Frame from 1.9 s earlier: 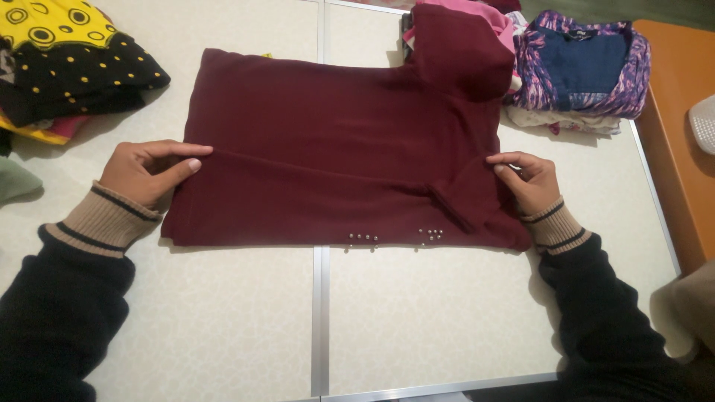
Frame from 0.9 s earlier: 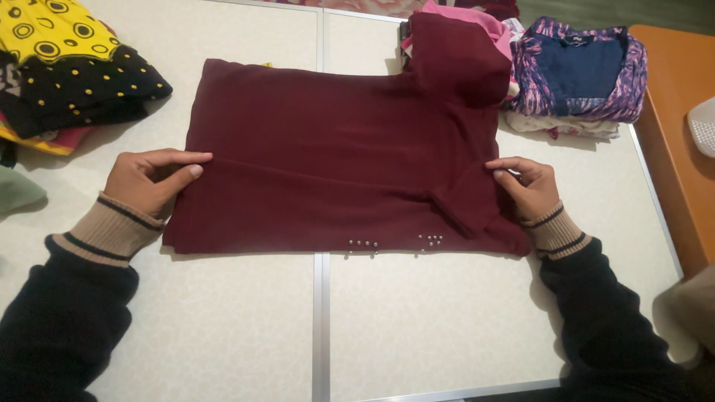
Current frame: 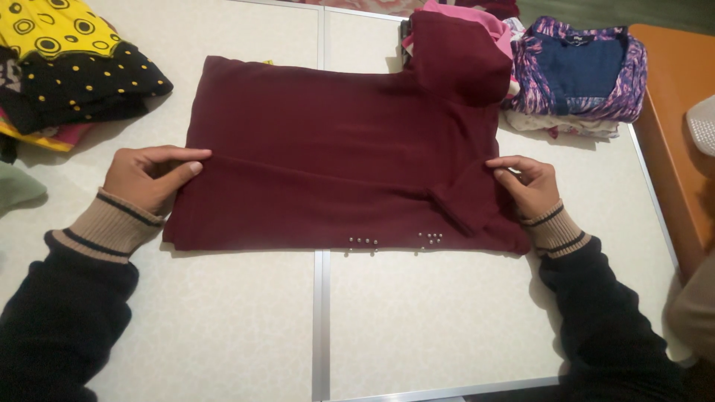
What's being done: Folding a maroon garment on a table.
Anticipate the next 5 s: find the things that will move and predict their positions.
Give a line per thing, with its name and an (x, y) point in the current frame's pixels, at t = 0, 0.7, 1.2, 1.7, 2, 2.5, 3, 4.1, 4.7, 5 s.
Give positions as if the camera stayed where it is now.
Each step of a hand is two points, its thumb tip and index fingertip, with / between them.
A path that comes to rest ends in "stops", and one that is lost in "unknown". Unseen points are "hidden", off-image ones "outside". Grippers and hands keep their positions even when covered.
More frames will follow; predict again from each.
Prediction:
left hand: (198, 168)/(210, 158) (192, 160)/(193, 132) (186, 149)/(189, 131) (195, 154)/(182, 120) (260, 190)/(244, 139) (260, 202)/(239, 147) (257, 216)/(234, 157) (252, 212)/(231, 155) stops
right hand: (499, 173)/(490, 165) (499, 165)/(497, 136) (502, 165)/(503, 137) (524, 165)/(524, 136) (454, 214)/(451, 170) (456, 219)/(458, 168) (493, 200)/(482, 167) (505, 192)/(502, 182) (508, 218)/(482, 192) (484, 231)/(473, 200)

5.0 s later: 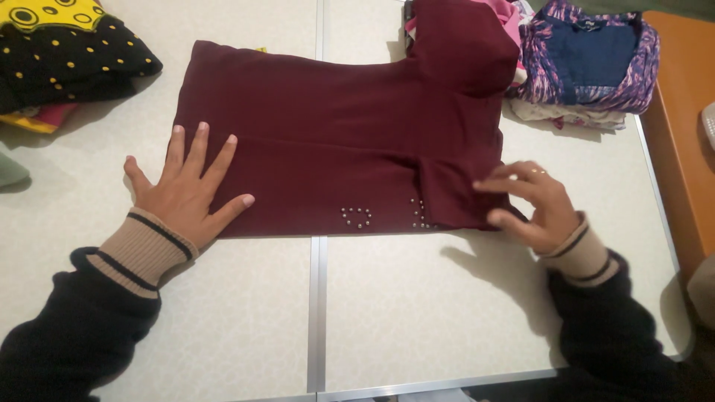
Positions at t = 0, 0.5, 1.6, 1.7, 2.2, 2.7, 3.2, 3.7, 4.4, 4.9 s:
maroon shirt with studs: (343, 144) (345, 150) (345, 150) (345, 150) (345, 150) (346, 161) (341, 216) (348, 196) stops
left hand: (249, 200)/(229, 139) (248, 201)/(226, 137) (354, 157)/(346, 109) (348, 149)/(338, 105) (246, 82)/(226, 44) (260, 191)/(247, 137) (261, 244)/(248, 182) (333, 182)/(328, 132) (290, 131)/(263, 80) (339, 189)/(332, 133)
right hand: (487, 222)/(476, 189) (442, 222)/(433, 177) (367, 167)/(358, 120) (366, 167)/(358, 121) (370, 166)/(360, 120) (437, 208)/(426, 163) (434, 257)/(422, 201) (381, 191)/(362, 151) (391, 172)/(376, 133) (370, 205)/(349, 160)

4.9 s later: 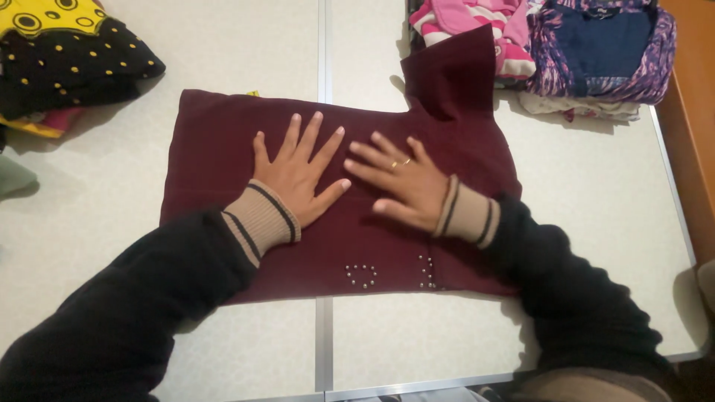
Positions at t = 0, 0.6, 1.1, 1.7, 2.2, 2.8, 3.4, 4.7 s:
left hand: (345, 186)/(338, 130) (269, 109)/(243, 64) (354, 200)/(349, 139) (252, 109)/(237, 69) (345, 191)/(344, 137) (344, 191)/(344, 135) (343, 191)/(344, 136) (343, 183)/(342, 130)
right hand: (376, 201)/(355, 157) (372, 209)/(351, 166) (383, 195)/(364, 150) (395, 169)/(381, 129) (388, 185)/(370, 139) (376, 207)/(357, 159) (377, 200)/(359, 156) (379, 198)/(359, 155)

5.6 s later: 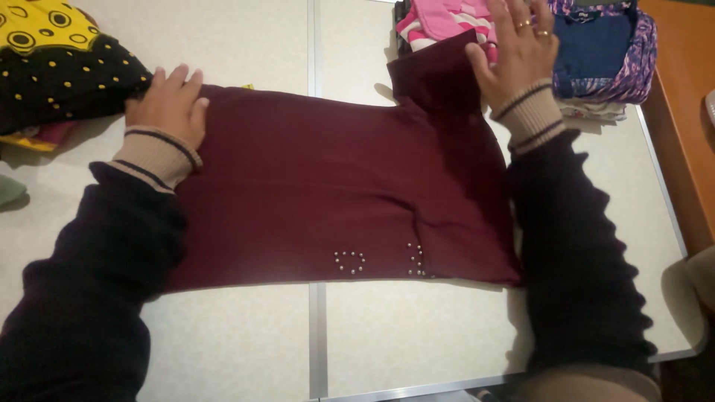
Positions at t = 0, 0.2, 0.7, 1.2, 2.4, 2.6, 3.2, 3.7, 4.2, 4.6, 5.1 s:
maroon shirt with studs: (337, 185) (339, 185) (342, 210) (361, 159) (361, 170) (362, 166) (359, 168) (360, 164) (355, 167) stops
left hand: (205, 101)/(196, 71) (204, 96)/(191, 85) (193, 194)/(192, 176) (231, 151)/(229, 143) (228, 192)/(220, 169) (219, 164)/(215, 158) (408, 169)/(405, 154) (454, 155)/(453, 133) (456, 170)/(448, 122) (421, 169)/(406, 123) (271, 155)/(254, 115)
right hand: (476, 49)/(488, 9) (475, 45)/(484, 30) (516, 220)/(504, 218) (485, 159)/(483, 154) (509, 139)/(521, 107) (530, 133)/(535, 113) (505, 148)/(502, 124) (514, 142)/(518, 105) (475, 157)/(481, 118) (445, 176)/(442, 134) (445, 177)/(443, 137)

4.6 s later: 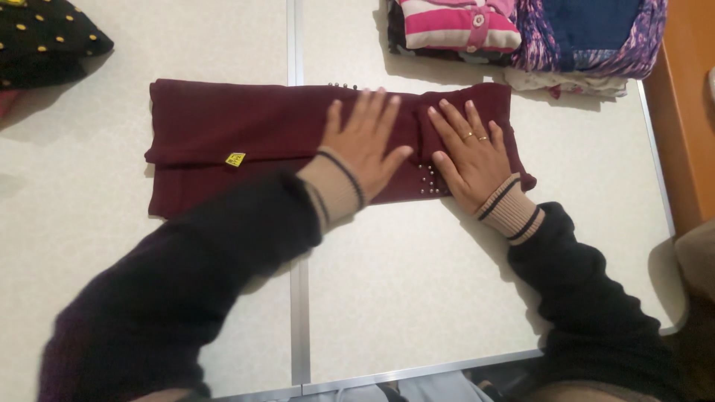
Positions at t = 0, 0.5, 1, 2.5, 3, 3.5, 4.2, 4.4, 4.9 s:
left hand: (411, 148)/(396, 97) (248, 132)/(228, 86) (246, 131)/(226, 82) (248, 133)/(226, 84) (248, 134)/(226, 84) (248, 134)/(227, 84) (216, 120)/(165, 60) (215, 132)/(155, 53) (196, 103)/(175, 20)
right hand: (437, 155)/(435, 110) (437, 157)/(435, 113) (438, 156)/(435, 112) (437, 157)/(435, 112) (438, 157)/(435, 111) (437, 157)/(435, 112) (440, 156)/(441, 110) (440, 151)/(442, 106) (380, 153)/(378, 108)

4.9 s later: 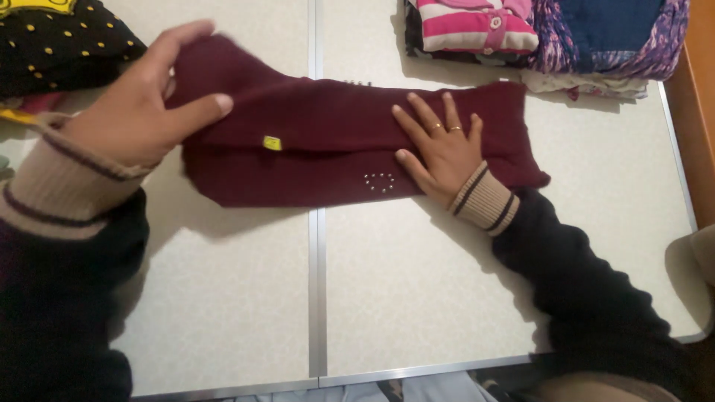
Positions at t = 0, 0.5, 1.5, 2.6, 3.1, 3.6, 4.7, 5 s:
maroon shirt with studs: (355, 143) (382, 162) (326, 121) (343, 97) (342, 102) (342, 100) (345, 93) (347, 79)
left hand: (229, 106)/(211, 28) (394, 84)/outside (273, 69)/(264, 73) (287, 70)/(272, 74) (311, 122)/(298, 129) (314, 151)/(302, 156) (292, 26)/(282, 27) (281, 0)/(279, 0)
right hand: (398, 156)/(397, 111) (361, 180)/(351, 141) (337, 202)/(323, 162) (377, 153)/(366, 119) (411, 105)/(397, 118) (381, 129)/(376, 121) (393, 49)/(391, 49) (406, 36)/(399, 26)

